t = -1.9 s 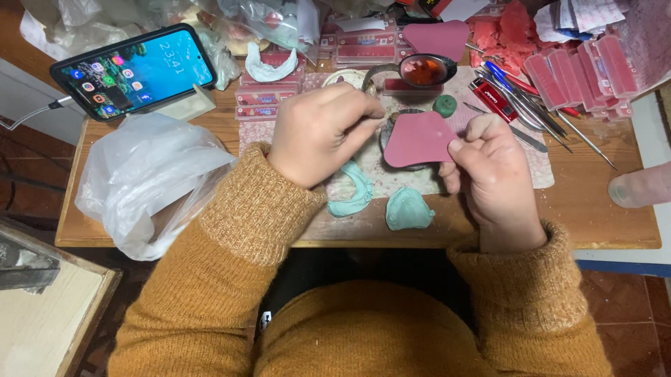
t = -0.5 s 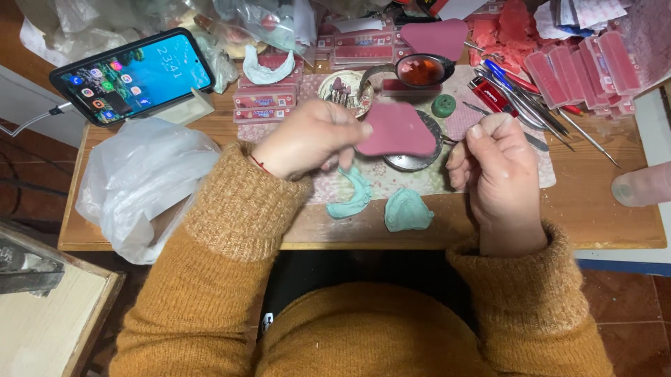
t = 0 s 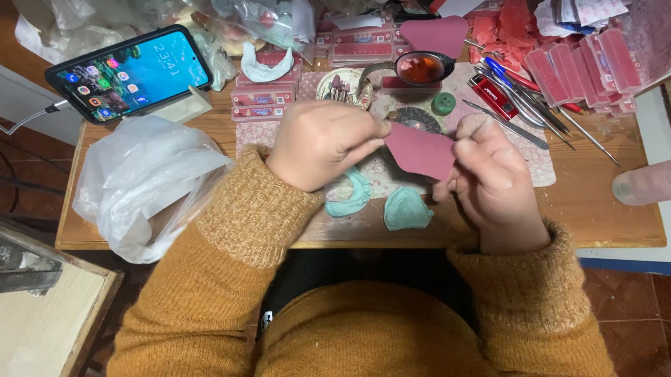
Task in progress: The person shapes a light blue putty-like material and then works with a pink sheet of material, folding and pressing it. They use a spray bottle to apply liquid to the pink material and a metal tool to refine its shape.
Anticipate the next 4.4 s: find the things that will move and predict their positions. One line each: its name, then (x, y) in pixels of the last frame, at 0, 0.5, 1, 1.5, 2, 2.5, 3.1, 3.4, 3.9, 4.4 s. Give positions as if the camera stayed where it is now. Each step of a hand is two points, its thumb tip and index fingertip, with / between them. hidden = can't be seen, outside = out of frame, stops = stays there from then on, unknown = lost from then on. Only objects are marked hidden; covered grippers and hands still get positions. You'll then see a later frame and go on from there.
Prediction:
pink wax sheet: (421, 151) (426, 146) (443, 132) (390, 135) (403, 126) (436, 125) (421, 139) (422, 136) (401, 136) (417, 128)
left hand: (390, 141)/(381, 131) (380, 120)/(372, 109) (378, 120)/(359, 123) (365, 116)/(364, 133) (370, 115)/(369, 122) (390, 147)/(380, 133) (377, 112)/(353, 103) (383, 126)/(365, 141) (376, 127)/(365, 149) (383, 128)/(378, 137)
right hand: (469, 137)/(461, 135) (466, 136)/(482, 131) (469, 136)/(485, 132) (457, 137)/(468, 134) (465, 133)/(467, 137) (466, 135)/(480, 130) (457, 142)/(475, 140) (454, 142)/(470, 142) (461, 135)/(472, 137) (471, 130)/(468, 136)

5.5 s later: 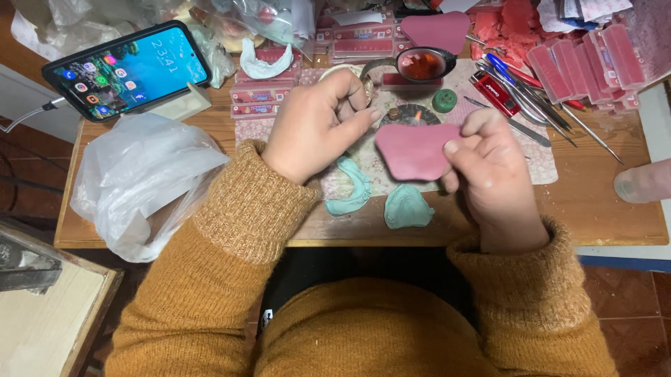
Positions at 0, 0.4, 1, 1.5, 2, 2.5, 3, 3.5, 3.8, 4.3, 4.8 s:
pink wax sheet: (416, 150) (406, 149) (392, 143) (416, 131) (425, 129) (408, 142) (391, 114) (404, 125) (417, 158) (407, 139) (413, 125)
left hand: (376, 115)/(356, 115) (379, 128)/(372, 146) (368, 121)/(362, 141) (386, 139)/(384, 124) (380, 121)/(375, 104) (375, 116)/(354, 118) (366, 110)/(367, 127) (377, 129)/(372, 142) (389, 149)/(385, 132) (372, 118)/(363, 104) (376, 119)/(375, 109)
right hand: (458, 140)/(473, 129) (445, 143)/(458, 132) (457, 138)/(468, 128) (476, 131)/(467, 130) (468, 136)/(487, 131) (459, 141)/(476, 134) (455, 138)/(466, 131) (466, 132)/(468, 131) (459, 143)/(460, 136) (449, 133)/(465, 128) (451, 130)/(458, 116)

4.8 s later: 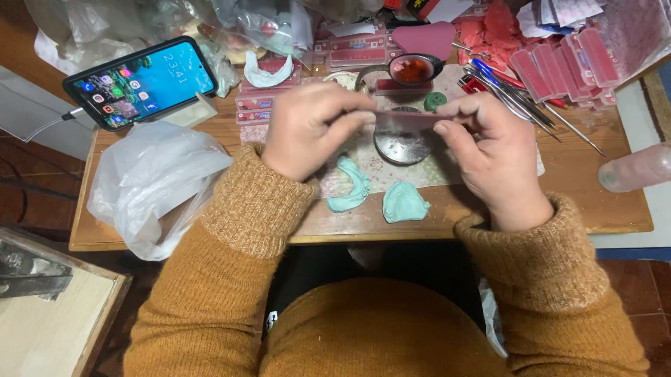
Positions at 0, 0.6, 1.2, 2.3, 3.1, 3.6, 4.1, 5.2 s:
pink wax sheet: (406, 120) (419, 111) (419, 135) (402, 130) (418, 122) (437, 121) (400, 115) (423, 125)
left hand: (371, 115)/(369, 106) (381, 115)/(375, 122) (384, 138)/(373, 131) (373, 113)/(364, 103) (385, 122)/(387, 110) (400, 133)/(388, 135) (364, 111)/(357, 104) (389, 124)/(391, 118)
right hand: (442, 124)/(447, 111) (454, 127)/(466, 128) (458, 148)/(467, 145) (442, 126)/(446, 121) (452, 127)/(459, 117) (475, 126)/(484, 127) (437, 131)/(443, 124) (460, 127)/(463, 116)

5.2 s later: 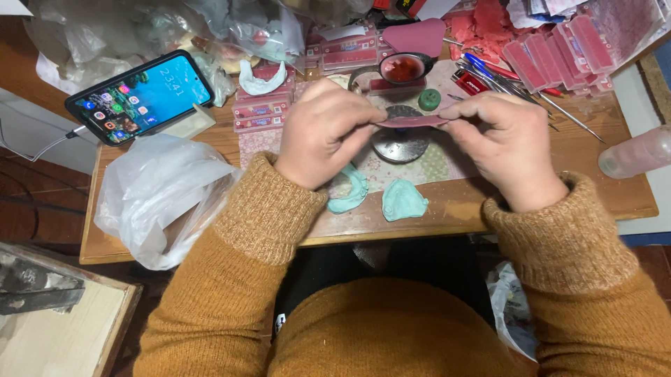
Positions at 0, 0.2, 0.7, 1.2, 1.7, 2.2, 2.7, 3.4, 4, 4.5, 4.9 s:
pink wax sheet: (411, 121) (424, 123) (404, 132) (409, 191) (409, 194) (410, 194) (408, 196) (407, 197) (428, 232) (423, 243) (422, 238)
light blue solid dental cast: (404, 200) (404, 200) (404, 200) (404, 200) hidden hidden hidden (388, 195) (433, 214) (417, 216) (410, 211)
left hand: (377, 123)/(378, 116) (384, 136)/(383, 128) (368, 137)/(355, 138) (375, 216)/(376, 210) (376, 222)/(380, 213) (384, 232)/(402, 212) (383, 241)/(401, 215) (395, 212)/(384, 171) (421, 235)/(425, 211) (410, 226)/(410, 206) (407, 221)/(404, 202)
right hand: (448, 121)/(450, 111) (469, 118)/(470, 111) (454, 133)/(456, 129) (443, 203)/(444, 202) (448, 219)/(436, 211) (431, 228)/(413, 207) (427, 229)/(411, 205) (428, 234)/(409, 206) (418, 231)/(423, 208) (423, 231)/(420, 210) (427, 225)/(419, 201)

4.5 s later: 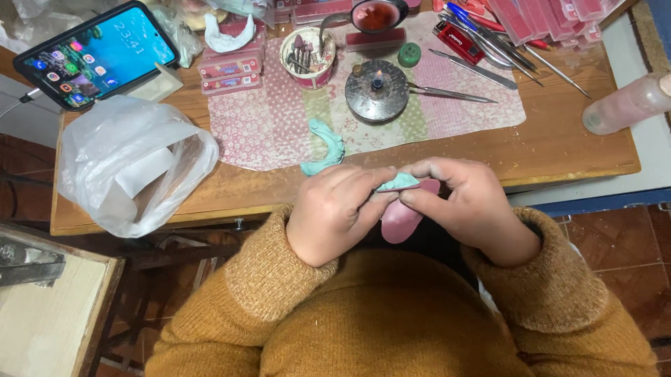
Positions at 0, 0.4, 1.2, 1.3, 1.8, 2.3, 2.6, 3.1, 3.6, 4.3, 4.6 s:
pink wax sheet: (406, 210) (405, 206) (399, 189) (398, 186) (385, 185) (395, 219) (411, 218) (393, 225) (395, 229) (408, 177) (408, 174)
light blue solid dental cast: (398, 182) (390, 177) (393, 194) (393, 197) (395, 211) (397, 205) (398, 201) (403, 212) (406, 219) (433, 149) (389, 157)
translucent squeeze torch bottle: (629, 105) (629, 105) (629, 105) (629, 105) (629, 105) (629, 105) (629, 105) (629, 105) (629, 105) (629, 105) (653, 106)
left hand: (391, 194)/(390, 172) (389, 188)/(384, 168) (387, 207)/(397, 192) (392, 208)/(394, 192) (386, 215)/(385, 189) (378, 241)/(391, 232) (384, 233)/(407, 227) (394, 219)/(392, 193) (388, 224)/(399, 193) (403, 169)/(411, 160) (404, 165)/(408, 154)
right hand: (406, 198)/(403, 177) (410, 192)/(403, 167) (409, 225)/(421, 155) (401, 227)/(408, 181) (395, 219)/(399, 189) (413, 237)/(419, 191) (422, 206)/(422, 156) (411, 223)/(425, 175) (415, 229)/(440, 197) (604, 145)/outside (611, 121)/(663, 101)

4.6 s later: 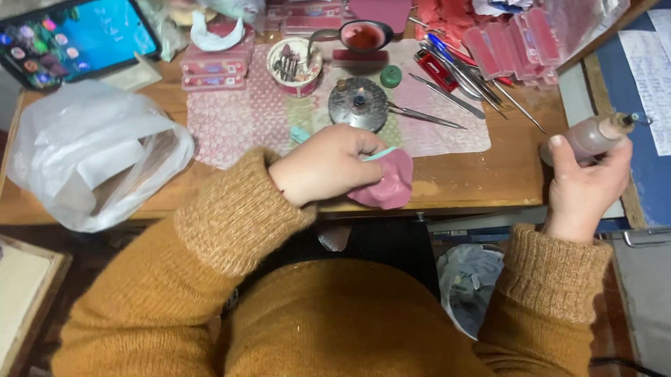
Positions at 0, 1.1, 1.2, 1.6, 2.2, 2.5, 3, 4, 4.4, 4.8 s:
pink wax sheet: (385, 180) (389, 167) (386, 164) (384, 163) (374, 180) (385, 193) (399, 221) (381, 226) (373, 196) (368, 182)
light blue solid dental cast: (377, 155) (379, 141) (377, 140) (373, 138) (365, 153) (375, 164) (402, 206) (391, 199) (358, 172) (347, 159)
translucent squeeze torch bottle: (587, 139) (422, 183) (425, 185) (423, 193) (560, 140) (578, 136) (578, 136) (578, 136) (578, 136) (560, 157)
left hand: (382, 171)/(385, 163) (384, 161)/(372, 149) (383, 159)/(369, 151) (380, 156)/(368, 152) (371, 169)/(386, 161) (382, 175)/(392, 162) (377, 210)/(388, 193) (383, 208)/(385, 192) (371, 185)/(377, 165) (360, 171)/(370, 152)
right hand: (553, 151)/(592, 138) (405, 192)/(430, 163) (409, 194)/(432, 166) (406, 202)/(428, 172) (529, 149)/(564, 134) (543, 158)/(599, 145) (402, 219)/(419, 188) (395, 213)/(392, 195) (558, 164)/(604, 157) (529, 159)/(570, 141)

